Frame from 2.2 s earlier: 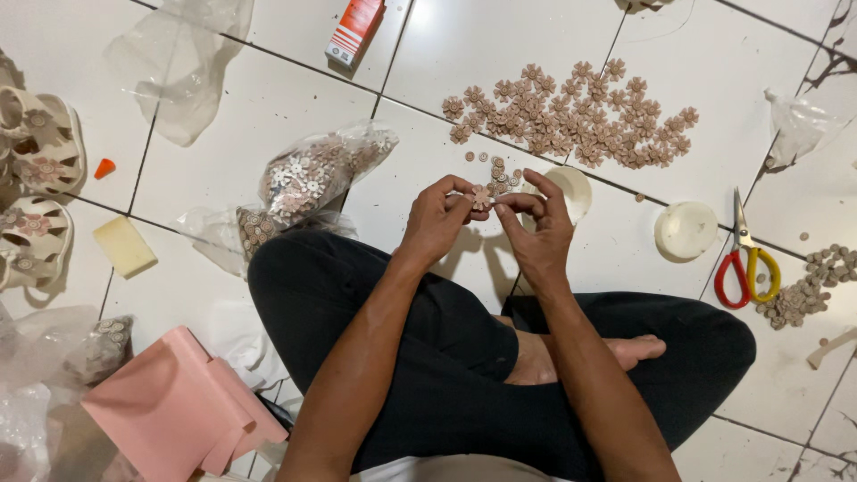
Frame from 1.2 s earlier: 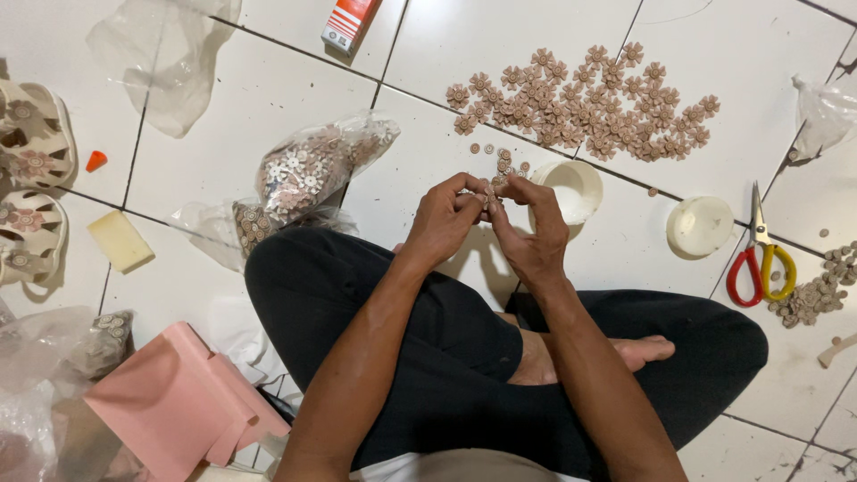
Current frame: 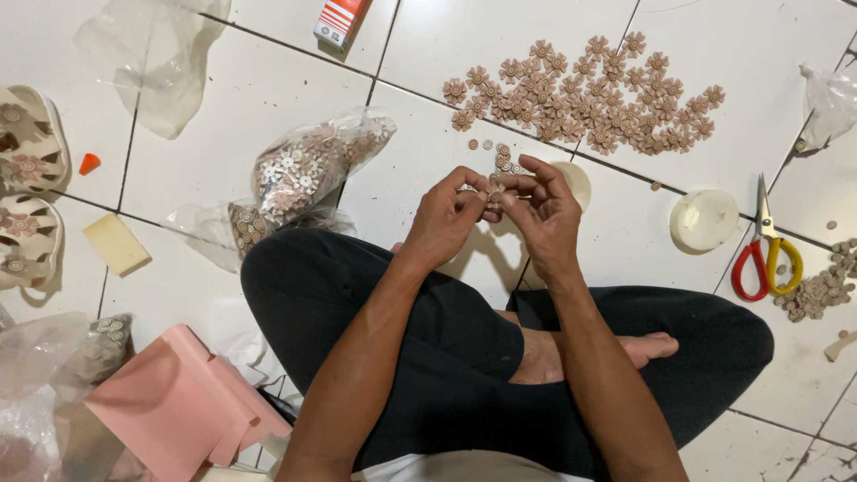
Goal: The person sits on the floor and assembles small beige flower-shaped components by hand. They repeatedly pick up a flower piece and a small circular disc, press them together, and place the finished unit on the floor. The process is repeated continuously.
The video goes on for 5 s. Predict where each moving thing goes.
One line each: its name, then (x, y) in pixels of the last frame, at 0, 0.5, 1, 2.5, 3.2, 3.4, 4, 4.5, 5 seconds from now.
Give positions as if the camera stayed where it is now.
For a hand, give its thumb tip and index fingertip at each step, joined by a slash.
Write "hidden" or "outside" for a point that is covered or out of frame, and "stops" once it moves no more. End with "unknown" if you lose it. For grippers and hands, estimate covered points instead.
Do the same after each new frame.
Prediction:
right hand: (503, 198)/(519, 158) (500, 198)/(517, 161) (499, 199)/(513, 164) (496, 196)/(507, 166) (491, 201)/(504, 167) (497, 195)/(511, 162) (516, 186)/(521, 160) (505, 186)/(523, 155) (602, 120)/(621, 87)

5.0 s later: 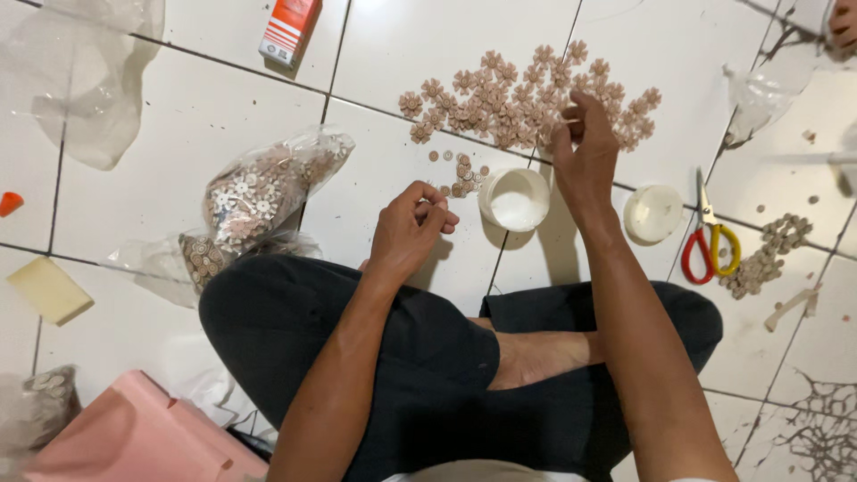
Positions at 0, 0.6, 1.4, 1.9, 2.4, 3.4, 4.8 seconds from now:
beige flower piece: hidden hidden hidden hidden hidden (415, 203) (449, 226)
left hand: (444, 205)/(445, 208) (443, 203)/(443, 206) (410, 212)/(421, 229) (428, 267)/(430, 274) (463, 320)/(433, 312) (419, 209)/(417, 196) (449, 223)/(453, 220)
right hand: (558, 124)/(573, 92) (591, 136)/(607, 100) (583, 228)/(599, 208) (760, 355)/(790, 343) outside (583, 230)/(595, 203) (487, 222)/(492, 201)

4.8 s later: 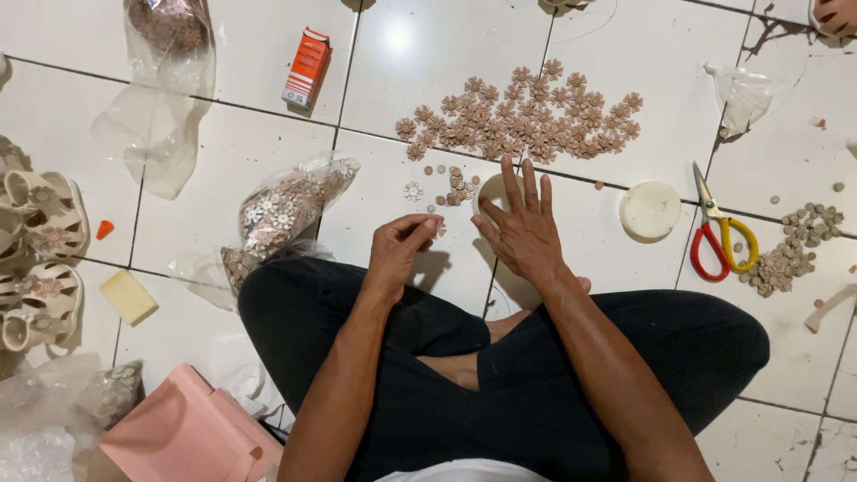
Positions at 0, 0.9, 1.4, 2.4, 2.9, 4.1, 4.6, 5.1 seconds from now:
beige flower piece: (437, 225) (446, 226) (448, 227) (447, 231) (421, 212) (415, 199) (435, 220) (439, 210)
small beige disc: hidden hidden hidden hidden hidden (463, 185) (439, 220) (440, 209)
left hand: (435, 222)/(441, 220) (436, 221)/(450, 227) (443, 223)/(458, 229) (435, 225)/(453, 232) (407, 207)/(424, 209) (400, 197)/(416, 198) (427, 213)/(442, 215) (429, 212)/(444, 216)
right hand: (474, 221)/(482, 203) (472, 252)/(467, 235) (452, 247)/(448, 229) (456, 245)/(461, 222) (461, 242)/(466, 208) (467, 181)/(474, 157) (446, 223)/(460, 197) (450, 219)/(457, 192)

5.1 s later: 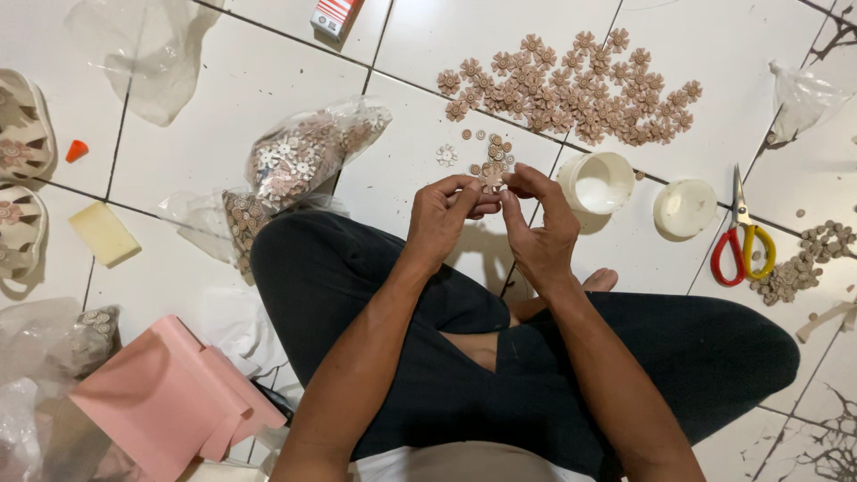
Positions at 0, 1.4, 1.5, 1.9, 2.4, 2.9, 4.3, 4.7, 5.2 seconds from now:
beige flower piece: (491, 182) (494, 192) (492, 196) (498, 196) (492, 197) (488, 200) (487, 201) (494, 198) hidden
left hand: (477, 183)/(490, 188) (487, 194)/(499, 199) (486, 196)/(497, 202) (486, 194)/(492, 200) (484, 194)/(487, 198) (486, 198)/(486, 205) (485, 198)/(485, 204) (484, 192)/(484, 198) (463, 169)/(459, 197)
right hand: (506, 194)/(521, 166) (502, 193)/(524, 156) (499, 194)/(519, 161) (511, 187)/(522, 157) (502, 198)/(516, 163) (495, 202)/(510, 164) (493, 196)/(505, 167) (502, 191)/(516, 160) (549, 93)/(556, 54)

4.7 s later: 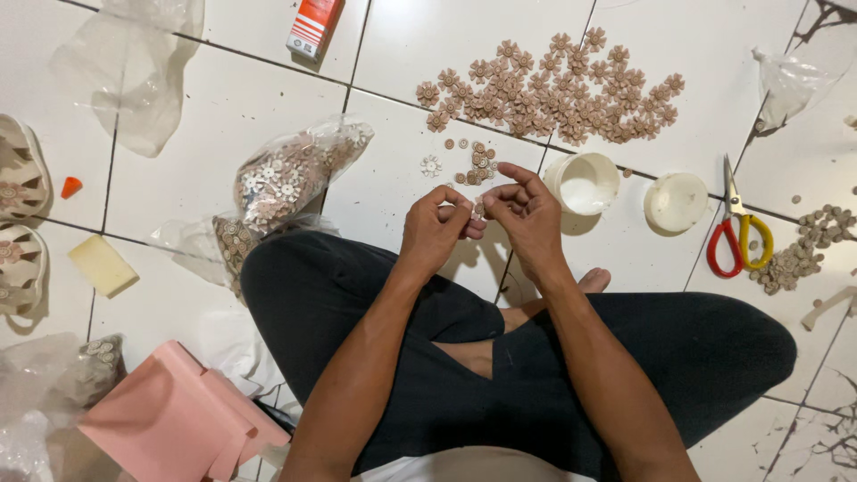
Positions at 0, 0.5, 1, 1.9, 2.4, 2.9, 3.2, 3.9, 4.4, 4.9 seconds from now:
beige flower piece: (430, 166) (430, 166) (430, 166) (441, 186) (459, 202) (452, 200) (457, 199) (472, 202) (479, 201) (479, 211)
left hand: (469, 202)/(471, 208) (447, 180)/(446, 208) (439, 174)/(442, 201) (442, 179)/(447, 178) (454, 200)/(457, 194) (445, 197)/(447, 196) (447, 197)/(454, 192) (462, 200)/(474, 199) (468, 201)/(479, 200) (469, 205)/(479, 205)
right hand: (487, 200)/(500, 168) (528, 100)/(531, 61) (542, 131)/(549, 104) (467, 180)/(474, 139) (559, 202)/(588, 173) (554, 198)/(579, 180) (560, 195)/(576, 193) (483, 228)/(483, 205) (491, 227)/(478, 202) (495, 227)/(486, 211)

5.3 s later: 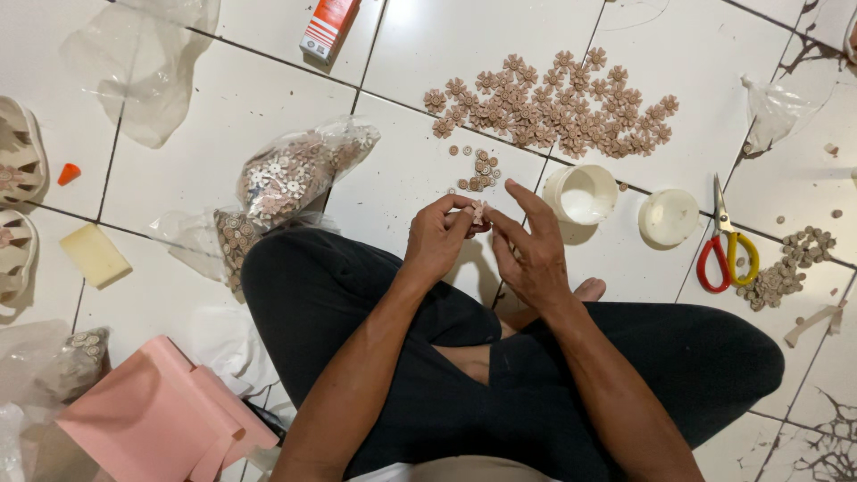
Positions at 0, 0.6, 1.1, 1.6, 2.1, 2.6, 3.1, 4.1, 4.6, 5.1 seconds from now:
beige flower piece: (478, 213) (480, 211) (476, 207) (425, 175) (423, 171) (430, 175) (431, 177) (476, 201) stops
small beige disc: hidden hidden hidden hidden hidden hidden (468, 186) (479, 199) stops
left hand: (471, 208)/(480, 210) (470, 205)/(480, 207) (466, 202)/(476, 200) (415, 176)/(425, 174) (413, 173)/(424, 171) (418, 175)/(428, 174) (420, 176)/(429, 176) (464, 202)/(473, 201) stops
right hand: (498, 233)/(487, 212) (505, 226)/(515, 190) (516, 218)/(531, 178) (493, 215)/(503, 182) (459, 181)/(453, 148) (478, 178)/(480, 160) (471, 191)/(478, 154) (482, 205)/(500, 179) (505, 199)/(524, 168) (487, 209)/(509, 177)

